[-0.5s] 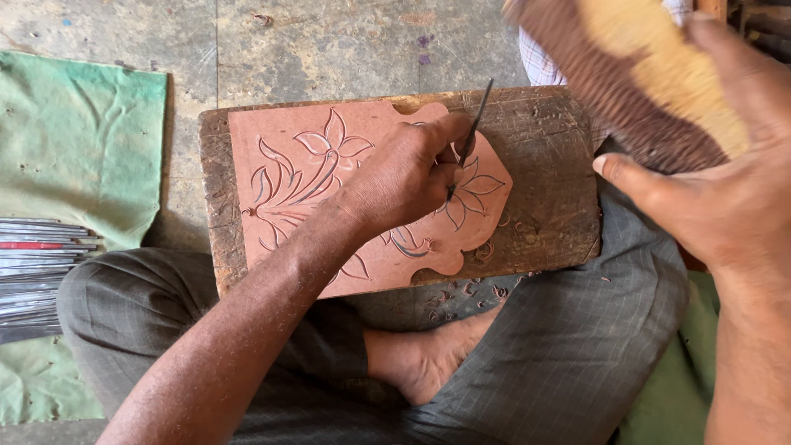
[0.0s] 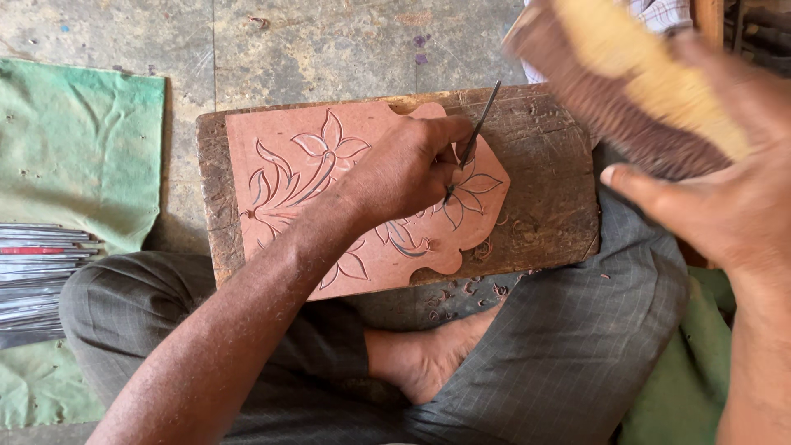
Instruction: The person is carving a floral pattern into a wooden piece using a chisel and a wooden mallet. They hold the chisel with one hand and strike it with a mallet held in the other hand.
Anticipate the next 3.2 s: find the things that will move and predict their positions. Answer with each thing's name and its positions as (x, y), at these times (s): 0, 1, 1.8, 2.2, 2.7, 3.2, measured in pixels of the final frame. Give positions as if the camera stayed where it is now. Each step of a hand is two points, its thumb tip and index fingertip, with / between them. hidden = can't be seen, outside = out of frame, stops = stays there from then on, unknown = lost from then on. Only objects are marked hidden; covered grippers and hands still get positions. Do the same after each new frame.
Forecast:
thin metal chisel: (471, 140) (492, 157) (497, 170) (501, 179) (499, 188) (475, 196)
two-tone wooden mallet: (633, 84) (640, 146) (635, 160) (663, 164) (633, 203) (656, 254)
left hand: (444, 164)/(465, 151) (457, 167)/(467, 171) (457, 173)/(470, 179) (464, 177)/(473, 184) (470, 189)/(471, 192) (445, 194)/(458, 207)
right hand: (601, 166)/(673, 38) (620, 216)/(708, 121) (610, 226)/(694, 151) (607, 239)/(693, 175) (587, 264)/(679, 200) (616, 298)/(654, 252)

